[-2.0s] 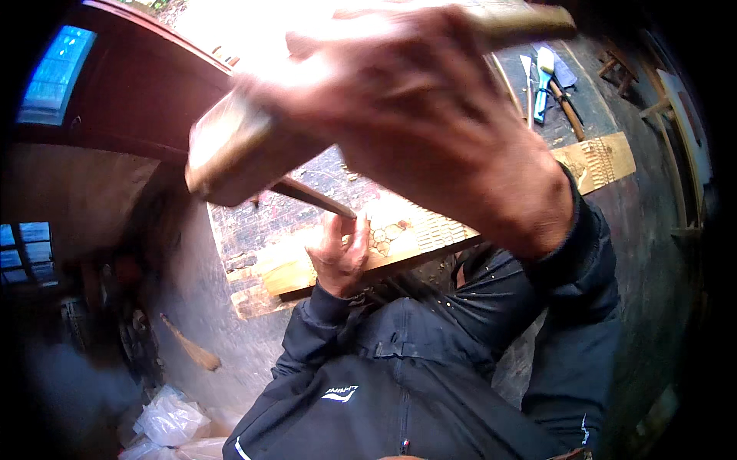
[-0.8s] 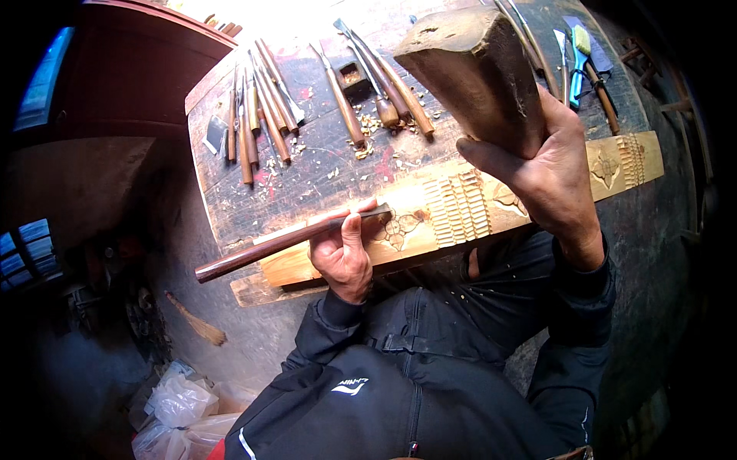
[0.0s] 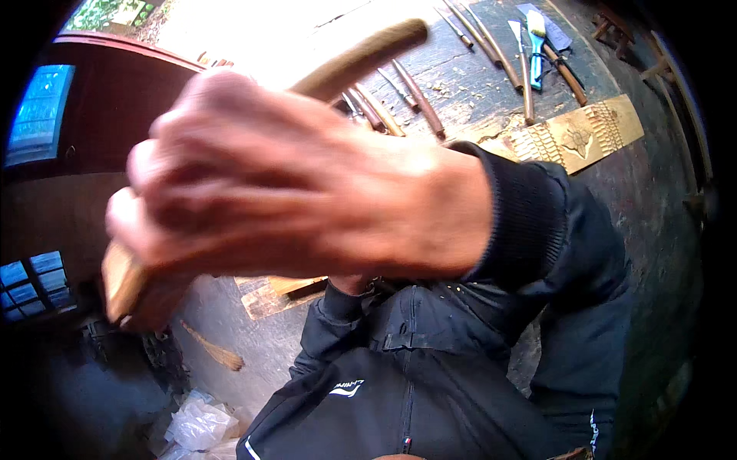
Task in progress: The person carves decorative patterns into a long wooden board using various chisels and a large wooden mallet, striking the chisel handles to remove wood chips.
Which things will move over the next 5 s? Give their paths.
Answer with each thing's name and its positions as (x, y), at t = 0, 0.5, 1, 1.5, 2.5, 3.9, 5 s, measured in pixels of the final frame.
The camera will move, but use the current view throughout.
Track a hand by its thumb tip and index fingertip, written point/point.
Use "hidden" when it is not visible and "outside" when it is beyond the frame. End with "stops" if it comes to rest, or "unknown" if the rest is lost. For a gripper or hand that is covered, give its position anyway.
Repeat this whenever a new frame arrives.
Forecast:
large wooden mallet: (294, 103) (166, 110) (192, 141) (298, 54) (486, 87) (454, 114) (330, 163)
long wood-handled chisel: hidden hidden hidden hidden (258, 98) (291, 244) (297, 242)
left hand: (381, 236)/(342, 210) (370, 221)/(340, 200) (361, 215)/(343, 202) (350, 210)/(347, 207) (308, 88)/(308, 92) (350, 218)/(344, 212) (358, 217)/(353, 208)
right hand: (192, 191)/(168, 167) (123, 277)/(101, 271) (188, 236)/(159, 217) (218, 193)/(190, 174) (456, 125)/(458, 97) (426, 154)/(429, 114) (344, 158)/(308, 101)

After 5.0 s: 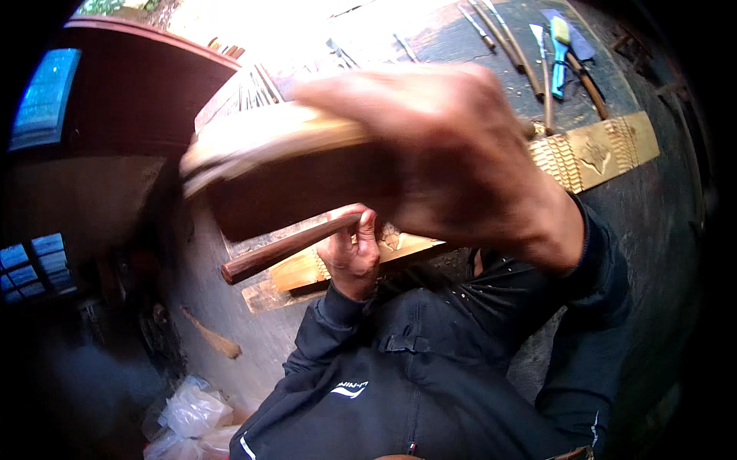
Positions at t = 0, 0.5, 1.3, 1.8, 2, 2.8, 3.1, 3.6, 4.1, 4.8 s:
large wooden mallet: (340, 167) (218, 61) (415, 106) (527, 122) (530, 122) (530, 123) (511, 121) (298, 48) (271, 150) outside
long wood-handled chisel: (299, 242) (290, 231) (276, 214) (295, 207) (297, 205) (302, 201) (313, 204) (345, 172) (373, 174) (337, 184)
left hand: (364, 218)/(359, 208) (386, 223)/(372, 207) (337, 205)/(333, 193) (358, 212)/(333, 195) (365, 215)/(345, 195) (375, 218)/(358, 196) (385, 215)/(376, 207) (394, 202)/(386, 196) (395, 209)/(389, 198) (371, 166)/(362, 200)
right hand: (355, 162)/(318, 98) (190, 255)/(128, 251) (394, 154)/(399, 70) (494, 150)/(500, 102) (492, 152)/(504, 94) (489, 162)/(501, 98) (473, 163)/(484, 108) (317, 103)/(260, 52) (294, 136)/(195, 122) (270, 108)/(217, 49)

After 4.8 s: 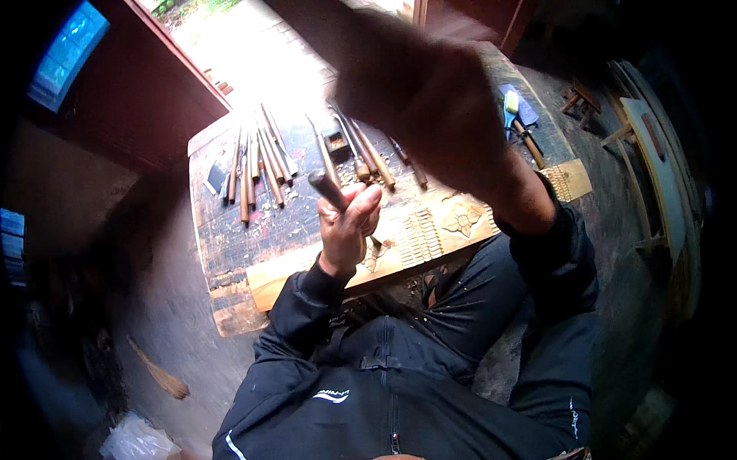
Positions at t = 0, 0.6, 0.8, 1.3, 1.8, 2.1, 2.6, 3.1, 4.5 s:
large wooden mallet: (346, 34) (345, 9) (343, 134) (501, 158) (497, 160) (498, 160) (494, 160) (458, 159) (469, 47)
long wood-handled chisel: (342, 205) (337, 204) (342, 209) (308, 202) (330, 192) (331, 192) (338, 189) (350, 189) (357, 208)
left hand: (370, 193)/(359, 219) (372, 193)/(357, 218) (372, 195)/(354, 221) (315, 168)/(325, 214) (348, 163)/(352, 206) (348, 165)/(353, 207) (361, 165)/(362, 205) (380, 172)/(373, 208) (389, 195)/(382, 221)
right hand: (339, 131)/(321, 83) (348, 93)/(331, 60) (357, 123)/(340, 95) (479, 166)/(476, 141) (472, 178)/(470, 143) (471, 182)/(470, 143) (469, 181)/(467, 142) (433, 192)/(439, 148) (408, 113)/(403, 70)

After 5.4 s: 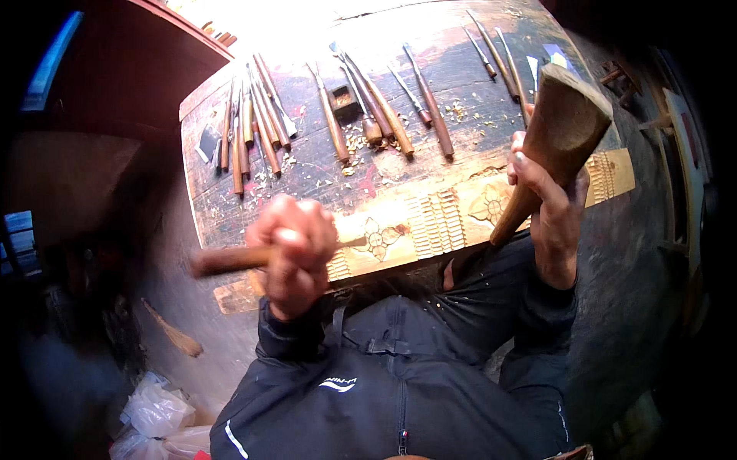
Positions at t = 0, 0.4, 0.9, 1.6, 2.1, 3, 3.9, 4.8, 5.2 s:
large wooden mallet: (555, 149) (546, 147) (548, 157) (545, 155) (545, 166) (574, 402) (639, 436) (586, 260) (580, 260)
long wood-handled chisel: (271, 255) (460, 282) (433, 334) (428, 322) (432, 317) (430, 310) (423, 295) (439, 328) (434, 323)
left hand: (274, 238)/(295, 251) (476, 275)/(443, 272) (475, 324)/(429, 317) (470, 310)/(419, 307) (471, 307)/(422, 304) (461, 311)/(431, 301) (447, 279)/(421, 292) (490, 355)/(437, 339) (487, 337)/(432, 329)
right hand: (519, 160)/(521, 143) (514, 157)/(523, 119) (517, 159)/(536, 110) (517, 163)/(534, 107) (527, 178)/(541, 114) (590, 314)/(615, 309) unknown

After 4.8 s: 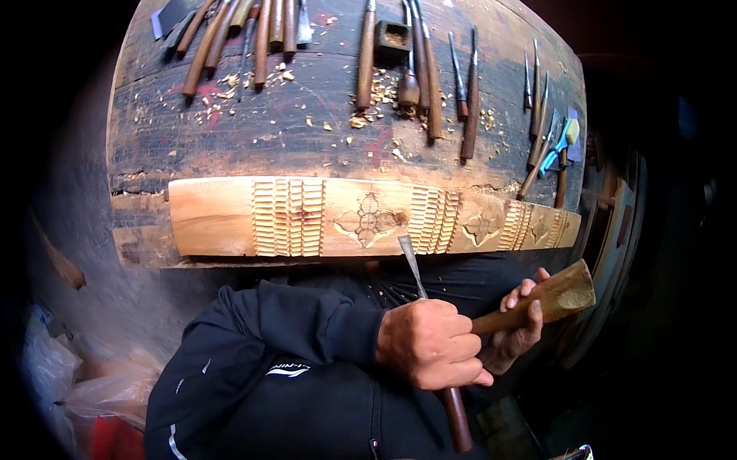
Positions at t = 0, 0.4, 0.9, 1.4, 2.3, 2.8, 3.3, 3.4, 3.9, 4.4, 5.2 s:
large wooden mallet: (541, 304) (538, 303) (537, 303) (541, 303) (611, 418) (578, 374) (558, 358) (558, 357) (555, 353) (553, 351) (551, 347)
long wood-handled chisel: (436, 347) (432, 342) (430, 341) (456, 329) (476, 308) (429, 342) stops
left hand: (483, 378)/(442, 362) (480, 361)/(437, 351) (479, 356)/(432, 345) (502, 335)/(459, 331) (517, 303)/(478, 307) (484, 344)/(431, 340) (480, 358)/(433, 347) stops
right hand: (536, 306)/(542, 269) (528, 306)/(536, 270) (526, 305)/(536, 270) (527, 303)/(536, 270) (605, 381)/(629, 376) (560, 343)/(608, 337) (533, 338)/(579, 315) (531, 336)/(578, 313) (529, 333)/(575, 309) (527, 331)/(573, 308) (524, 328)/(568, 305)

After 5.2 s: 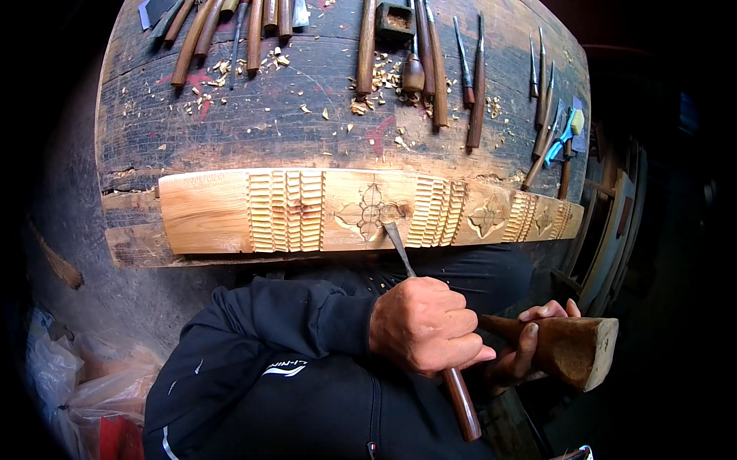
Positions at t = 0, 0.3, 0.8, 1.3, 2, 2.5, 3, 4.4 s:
large wooden mallet: (556, 344) (556, 342) (556, 342) (567, 364) (585, 413) (565, 365) (557, 361) (532, 298)
long wood-handled chisel: (435, 336) (436, 335) (430, 338) (445, 336) (469, 325) (446, 345) (442, 336) (282, 160)
left hand: (484, 352)/(439, 343) (486, 353)/(440, 343) (477, 363)/(433, 345) (495, 353)/(446, 338) (514, 324)/(466, 317) (490, 363)/(445, 350) (493, 348)/(442, 340) (368, 207)/(361, 186)
right hand: (530, 324)/(574, 300) (530, 322)/(573, 298) (530, 324)/(573, 298) (550, 335)/(595, 325) (593, 394)/(627, 392) (541, 338)/(586, 323) (532, 339)/(577, 320) (530, 294)/(541, 264)

